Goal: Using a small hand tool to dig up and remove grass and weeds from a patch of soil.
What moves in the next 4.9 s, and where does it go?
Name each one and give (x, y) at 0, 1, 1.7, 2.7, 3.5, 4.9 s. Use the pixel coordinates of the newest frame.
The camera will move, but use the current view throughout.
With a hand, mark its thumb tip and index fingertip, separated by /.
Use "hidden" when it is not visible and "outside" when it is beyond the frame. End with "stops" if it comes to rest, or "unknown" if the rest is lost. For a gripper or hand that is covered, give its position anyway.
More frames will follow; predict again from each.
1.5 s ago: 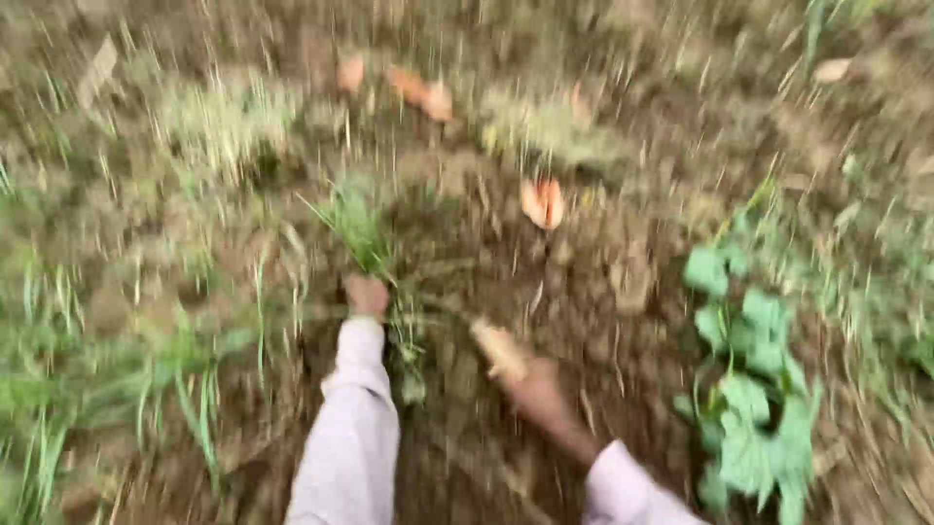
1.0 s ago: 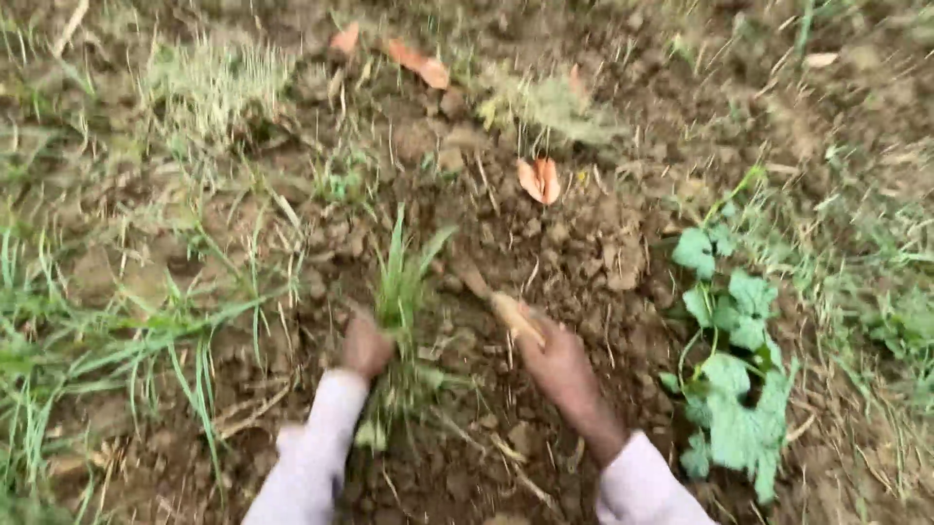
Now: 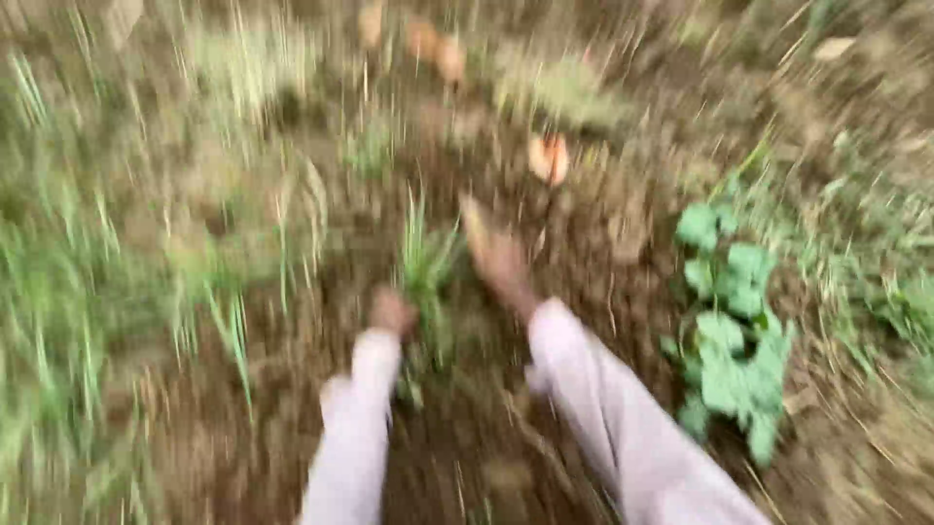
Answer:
small wooden-handled weeding blade: (467, 206) (447, 223) (525, 337) (521, 325) (512, 323) (320, 459)
bunch of grass and leafy weeds: (423, 284) (407, 317) (401, 272) (451, 230) (374, 350) outside
left hand: (410, 312)/(400, 308) (392, 342)/(387, 314) (406, 281)/(387, 246) (466, 209)/(454, 204) (355, 342)/(352, 334) outside
right hand: (487, 249)/(486, 235) (448, 253)/(452, 228) (543, 388)/(551, 356) (536, 370)/(552, 347) (527, 372)/(544, 348) (282, 473)/(289, 441)

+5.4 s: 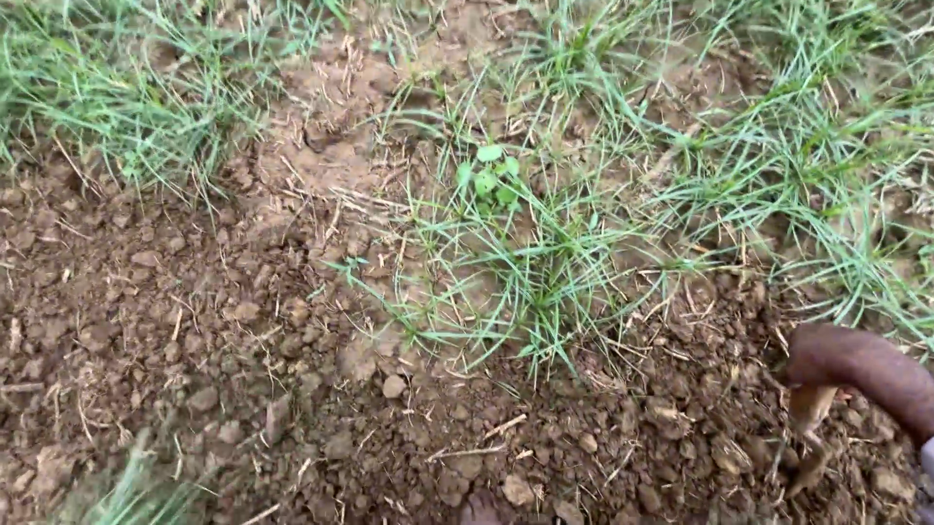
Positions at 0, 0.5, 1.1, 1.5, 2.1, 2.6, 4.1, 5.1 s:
small wooden-handled weeding blade: (804, 423) (817, 438) (818, 475) (643, 471) (507, 441) (459, 387) (499, 426) (460, 390)
small bunch of thin grass blades: (406, 324) (406, 324) (406, 324) (406, 324) (406, 324) (379, 322) (370, 317) (405, 322)
right hand: (783, 383)/(808, 382) (816, 426)/(837, 395) (807, 471)/(866, 483) outside/(688, 483) (554, 507)/(546, 469) (502, 454)/(495, 409) (533, 479)/(529, 440) (492, 449)/(492, 411)

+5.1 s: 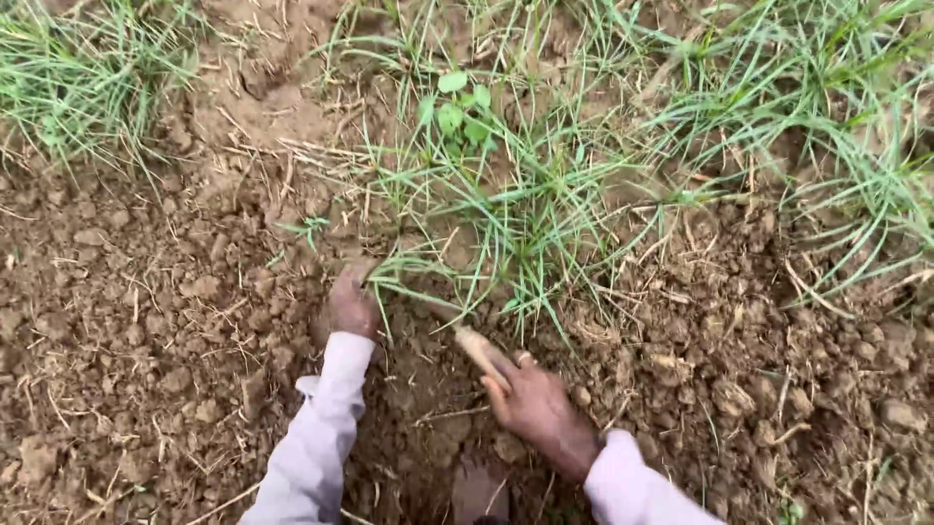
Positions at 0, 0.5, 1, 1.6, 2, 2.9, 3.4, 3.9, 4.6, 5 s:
small wooden-handled weeding blade: (463, 335) (434, 320) (411, 336) (458, 369) (416, 328) (504, 383) (503, 388) (498, 388) (430, 311) (446, 329)
small bunch of thin grass blades: (391, 273) (248, 265) (247, 283) (296, 245) (290, 238) (424, 243) (415, 254) (339, 253) (371, 213) (299, 220)
left hand: (368, 286)/(373, 266) (258, 283)/(248, 282) (259, 297)/(251, 292) (310, 256)/(300, 249) (284, 261)/(287, 242) (408, 260)/(405, 250) (395, 273)/(396, 263) (335, 255)/(340, 250) (341, 227)/(344, 213) (327, 229)/(332, 217)
right hand: (498, 390)/(498, 353) (479, 363)/(469, 330) (463, 374)/(452, 349) (488, 412)/(482, 376) (448, 384)/(449, 345) (532, 458)/(538, 414) (529, 462)/(531, 418) (525, 442)/(522, 400) (464, 364)/(462, 331) (478, 383)/(480, 341)

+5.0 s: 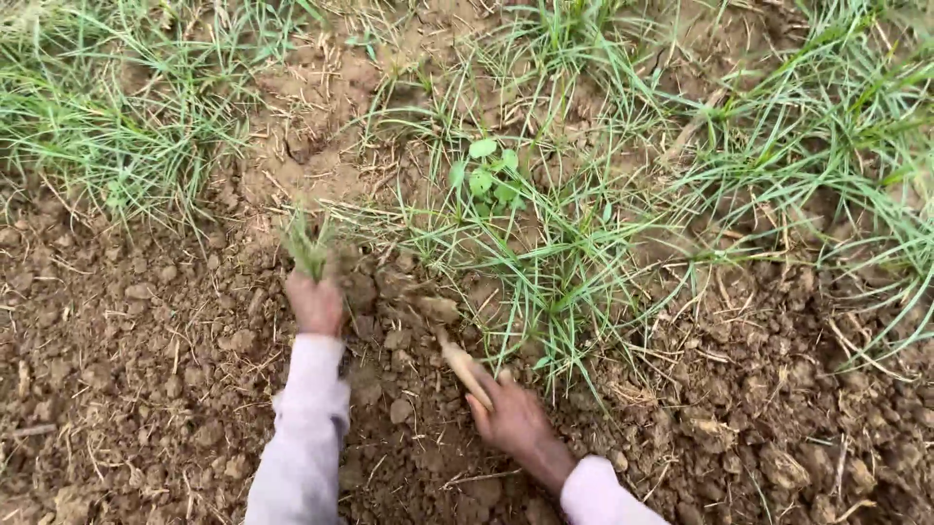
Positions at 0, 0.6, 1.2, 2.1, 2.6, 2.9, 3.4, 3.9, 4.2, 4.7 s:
small wooden-handled weeding blade: (450, 351) (477, 378) (483, 381) (485, 368) (482, 369) (449, 295) (472, 359) (459, 342) (432, 305) (438, 348)
small bunch of thin grass blades: (308, 248) (429, 239) (422, 241) (386, 211) (414, 217) (405, 208) (264, 237) (357, 183) (354, 186) (357, 224)
left hand: (335, 258)/(340, 247) (422, 254)/(421, 245) (404, 262)/(407, 238) (377, 230)/(371, 216) (383, 235)/(410, 207) (386, 224)/(391, 201) (286, 245)/(273, 236) (364, 214)/(350, 219) (346, 212)/(347, 202) (351, 214)/(344, 209)
right hand: (481, 404)/(483, 362) (497, 439)/(506, 396) (498, 437)/(505, 401) (499, 417)/(505, 377) (490, 413)/(499, 376) (468, 356)/(473, 328) (497, 417)/(498, 372) (476, 392)/(487, 356) (456, 366)/(460, 327) (459, 399)/(457, 360)

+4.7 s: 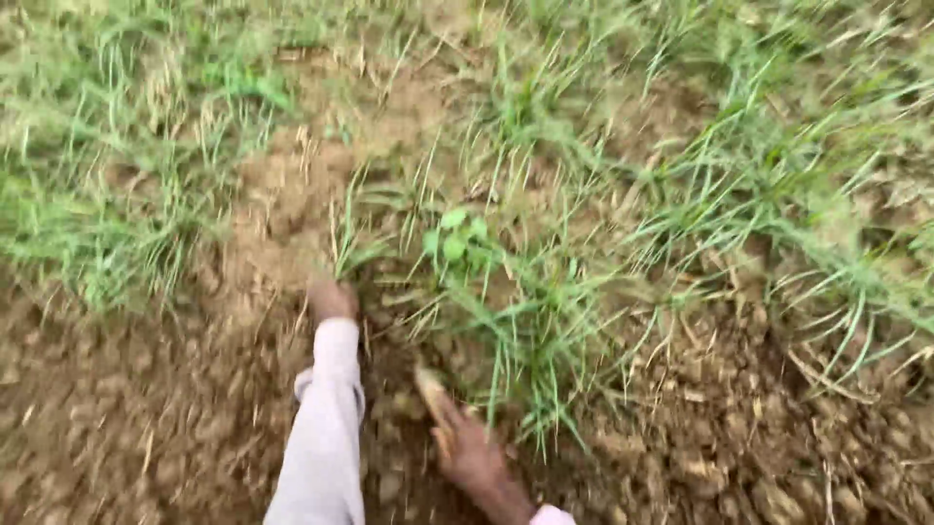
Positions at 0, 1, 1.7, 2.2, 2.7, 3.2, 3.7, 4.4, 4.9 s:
small wooden-handled weeding blade: (425, 376) (480, 427) (487, 418) (490, 420) (494, 420) (499, 416) (518, 425) (626, 454) (772, 465)
small bunch of thin grass blades: (350, 255) (423, 246) (436, 264) (406, 267) (295, 281) (398, 283) (298, 280) (330, 284) (478, 343)
left hand: (346, 245)/(339, 241) (397, 261)/(407, 239) (408, 282)/(422, 272) (389, 283)/(396, 287) (305, 302)/(303, 292) (388, 306)/(376, 308) (307, 298)/(314, 294) (323, 314)/(315, 313) (470, 362)/(477, 358)
right hand: (444, 427)/(444, 388) (490, 507)/(500, 439) (503, 501)/(512, 426) (510, 499)/(518, 424) (517, 500)/(524, 426) (526, 496)/(534, 426) (565, 501)/(557, 434) (725, 522)/(678, 469) outside/(846, 481)

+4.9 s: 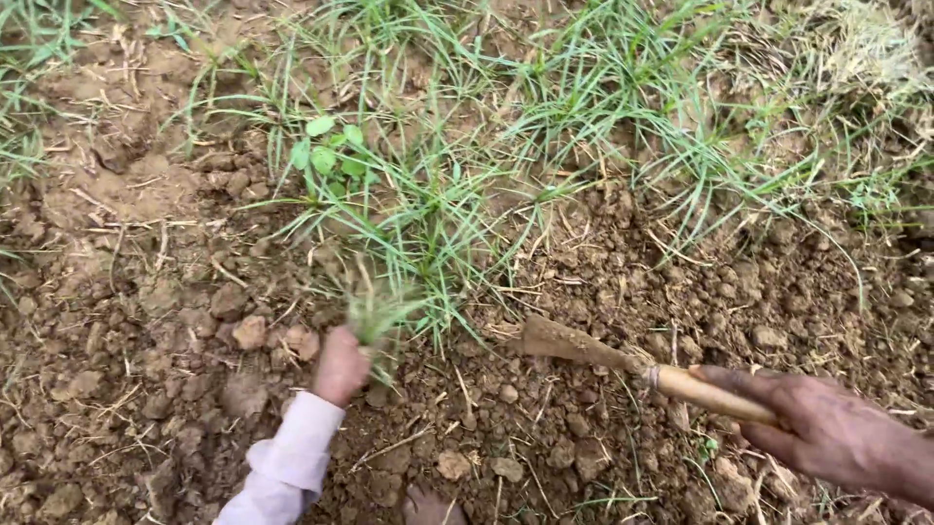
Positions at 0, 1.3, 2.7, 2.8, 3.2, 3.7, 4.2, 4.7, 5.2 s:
small wooden-handled weeding blade: (652, 376) (619, 418) (522, 383) (505, 369) (503, 366) (507, 379) (518, 393) (506, 358) (491, 354)
small bunch of thin grass blades: (375, 314) (389, 295) (412, 288) (410, 279) (407, 277) (399, 280) (270, 382) (350, 278) (382, 264)
left hand: (369, 335)/(377, 329) (402, 317)/(376, 312) (415, 315)/(411, 315) (406, 313)/(408, 293) (400, 310)/(400, 293) (397, 297)/(396, 297) (291, 376)/(295, 372) (361, 314)/(346, 284) (379, 293)/(372, 290)
right hand: (744, 428)/(708, 377) (687, 458)/(652, 412) (566, 430)/(561, 399) (543, 418)/(536, 379) (538, 409)/(527, 369) (549, 420)/(543, 384) (557, 444)/(551, 394) (552, 412)/(549, 369) (529, 390)/(522, 350)

